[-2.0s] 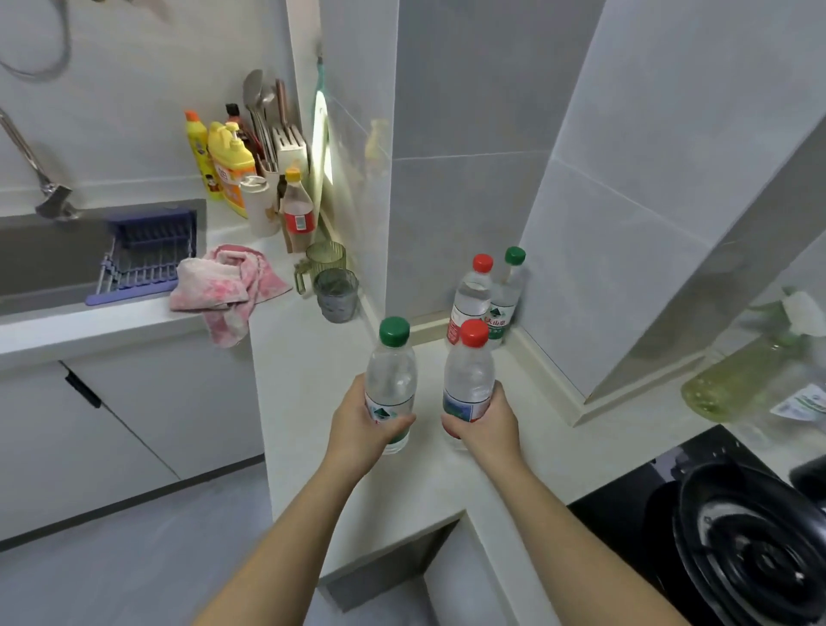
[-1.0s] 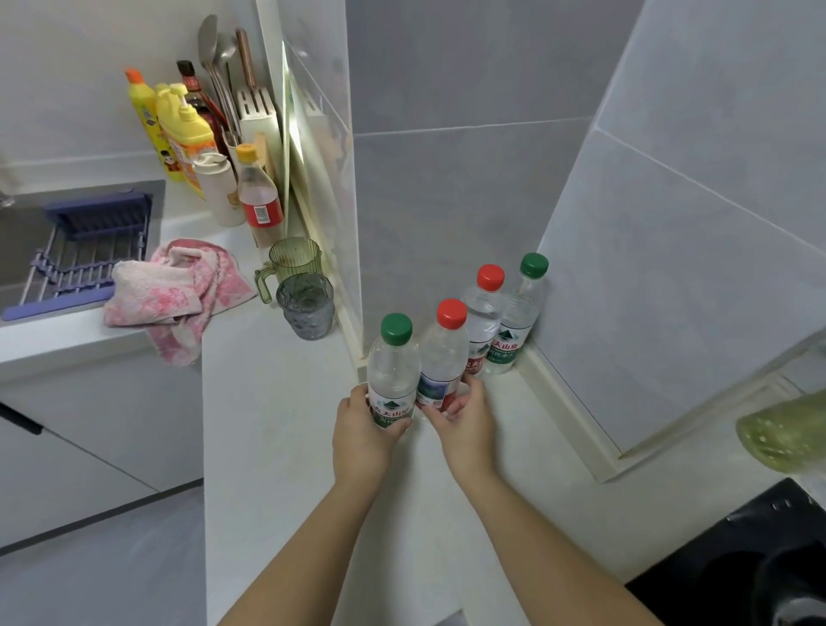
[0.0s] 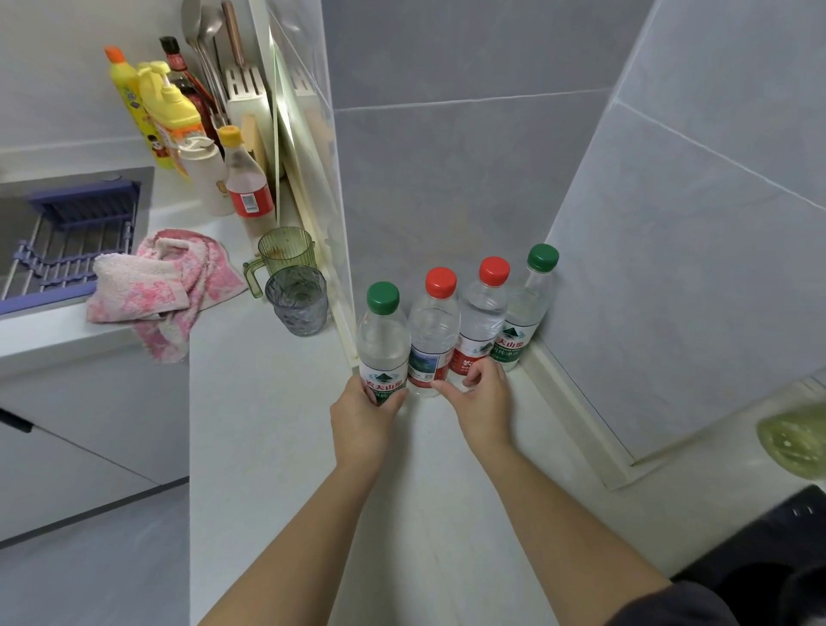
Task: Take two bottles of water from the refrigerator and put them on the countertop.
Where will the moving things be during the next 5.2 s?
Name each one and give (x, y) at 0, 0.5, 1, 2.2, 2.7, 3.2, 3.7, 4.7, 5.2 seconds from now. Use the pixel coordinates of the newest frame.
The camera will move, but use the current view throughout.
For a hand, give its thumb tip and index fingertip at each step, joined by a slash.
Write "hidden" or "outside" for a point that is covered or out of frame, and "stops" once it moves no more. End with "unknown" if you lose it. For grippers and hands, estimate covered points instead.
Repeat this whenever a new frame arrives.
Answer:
left hand: (403, 389)/(382, 391) (407, 394)/(378, 404) (395, 416)/(368, 417) outside unknown
right hand: (433, 385)/(467, 383) (445, 382)/(487, 368) (446, 405)/(483, 380) outside unknown

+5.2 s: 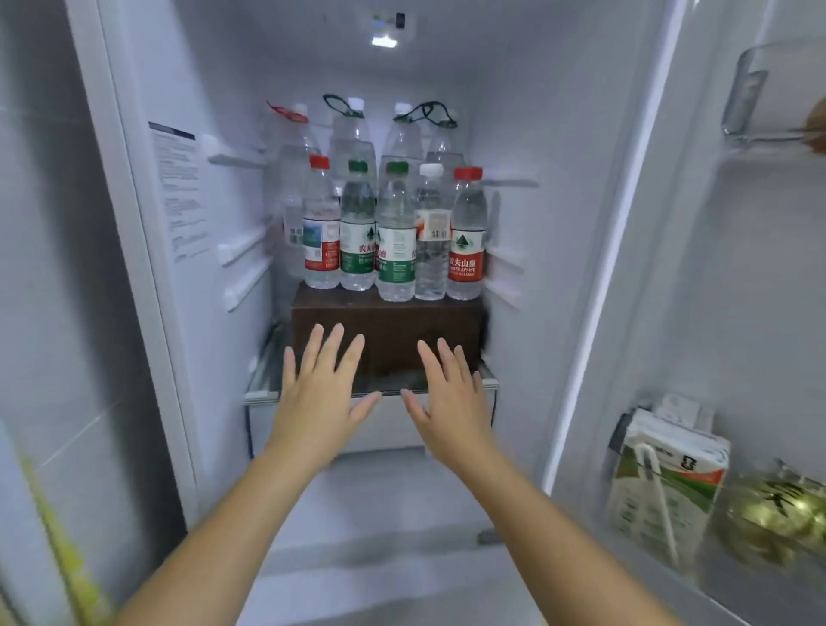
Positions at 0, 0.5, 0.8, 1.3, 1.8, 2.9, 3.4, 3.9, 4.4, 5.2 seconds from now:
green-capped water bottle: (396, 232) (396, 232) (396, 232) (361, 232) (355, 232) (357, 234) (376, 234) (627, 357) hidden hidden
white-capped water bottle with orange and white label: (432, 232) (432, 232) (432, 232) (432, 232) (427, 233) (422, 236) (468, 250) outside hidden hidden
left hand: (375, 391)/(355, 337) (399, 292)/(369, 257) (416, 269)/(379, 254) (381, 276)/(350, 264) (370, 277)/(343, 261) (378, 255)/(356, 240) (403, 271)/(372, 241) (731, 481)/(619, 367) unknown
right hand: (405, 386)/(424, 339) (440, 339)/(443, 295) (449, 342)/(441, 295) (436, 320)/(440, 293) (415, 263)/(446, 259) (396, 256)/(425, 238) (427, 279)/(466, 251) (787, 527)/outside unknown

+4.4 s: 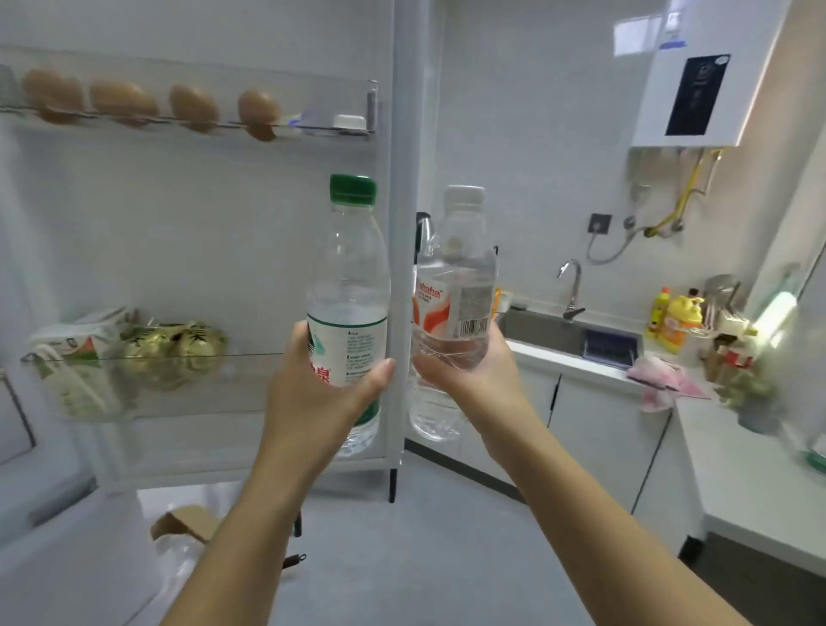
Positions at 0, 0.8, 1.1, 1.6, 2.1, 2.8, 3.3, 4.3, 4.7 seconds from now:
green-capped water bottle: (347, 316) (594, 340) (688, 368) outside outside (822, 458) (819, 476) outside outside
white-capped water bottle with orange and white label: (452, 312) (697, 365) (798, 393) outside outside outside outside outside outside
left hand: (394, 366)/(350, 330) (616, 374)/(592, 346) (713, 405)/(686, 377) outside outside outside/(816, 463) outside/(815, 481) outside outside
right hand: (411, 366)/(437, 317) (652, 390)/(692, 368) (744, 418)/(783, 396) outside outside outside outside outside outside

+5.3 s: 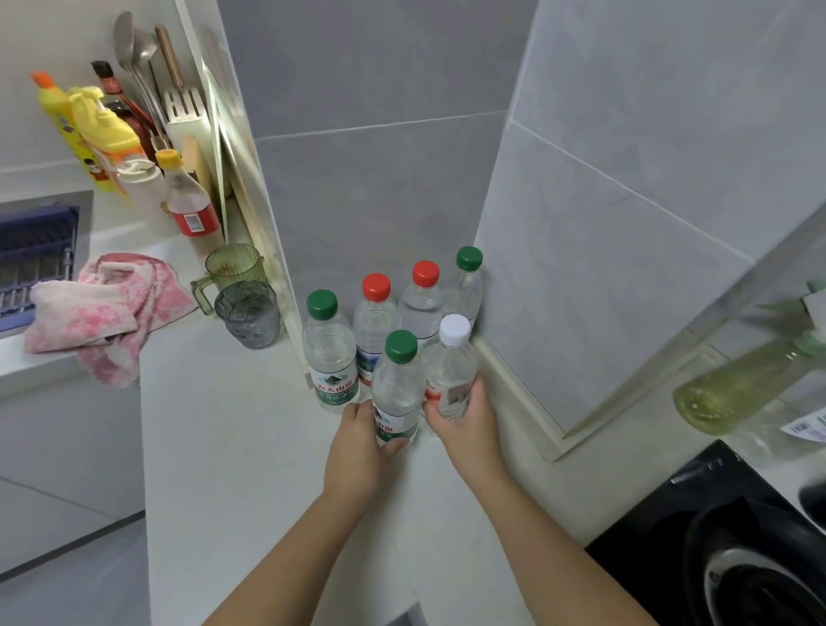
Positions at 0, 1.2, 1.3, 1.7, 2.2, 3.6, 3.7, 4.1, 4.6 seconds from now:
green-capped water bottle: (398, 390) (443, 355) stops
white-capped water bottle with orange and white label: (449, 372) (486, 332) (487, 331) (488, 336) (488, 336) (488, 336) (488, 336) (488, 336) hidden
left hand: (407, 437)/(384, 406) (447, 396)/(416, 384) (447, 395)/(415, 381) (405, 418)/(379, 422) (345, 397)/(326, 415) (253, 536)/(218, 454) (236, 545)/(191, 466) outside unknown
right hand: (422, 404)/(446, 375) (469, 384)/(489, 373) (469, 383)/(488, 372) (445, 412)/(472, 400) (428, 406)/(448, 410) (357, 476)/(383, 413) (337, 487)/(359, 410) outside/(114, 565) unknown

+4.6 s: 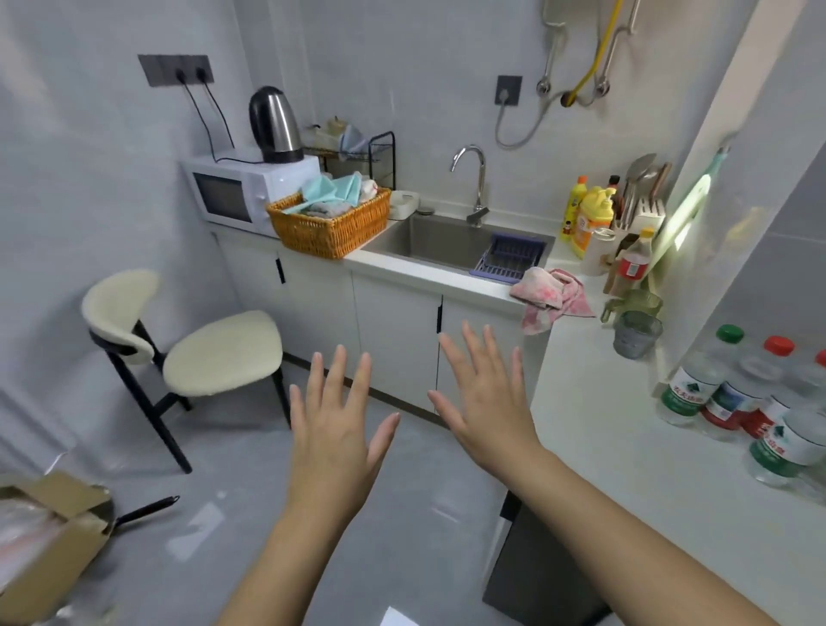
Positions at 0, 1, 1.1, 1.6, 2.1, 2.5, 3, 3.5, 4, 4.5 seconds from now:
left hand: (392, 412)/(364, 362) outside outside unknown
right hand: (430, 386)/(443, 329) outside outside outside unknown

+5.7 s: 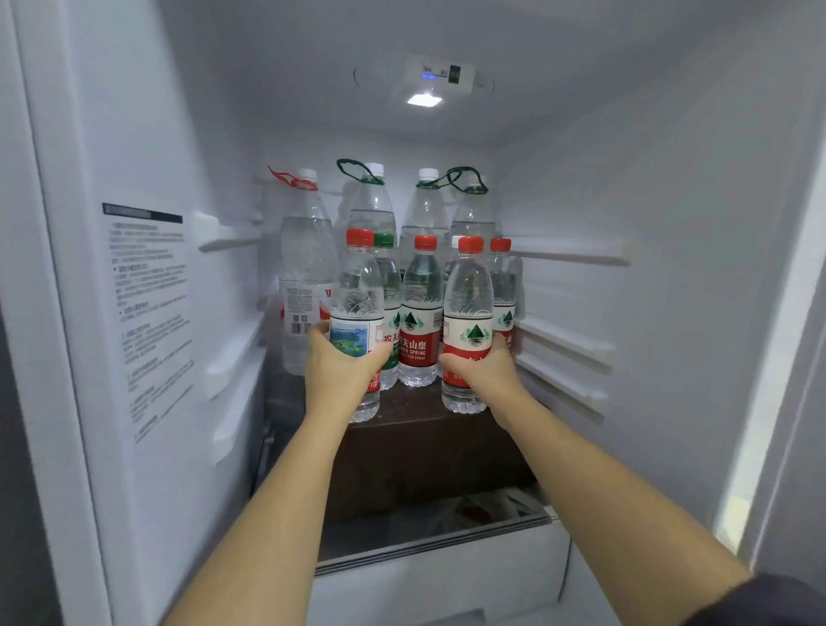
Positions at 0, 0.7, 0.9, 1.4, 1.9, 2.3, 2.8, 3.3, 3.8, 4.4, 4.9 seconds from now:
red-capped water bottle: (357, 324) (374, 327) (387, 324) (557, 482) hidden hidden hidden hidden hidden hidden hidden
red-capped water bottle: (467, 324) (476, 326) (496, 339) (688, 465) hidden hidden hidden hidden hidden hidden hidden
left hand: (389, 340)/(337, 321) (404, 345)/(377, 327) (419, 348)/(381, 322) (605, 512)/(542, 476) unknown
right hand: (439, 360)/(472, 333) (445, 349)/(469, 327) (459, 365)/(491, 337) (637, 532)/(667, 463) unknown

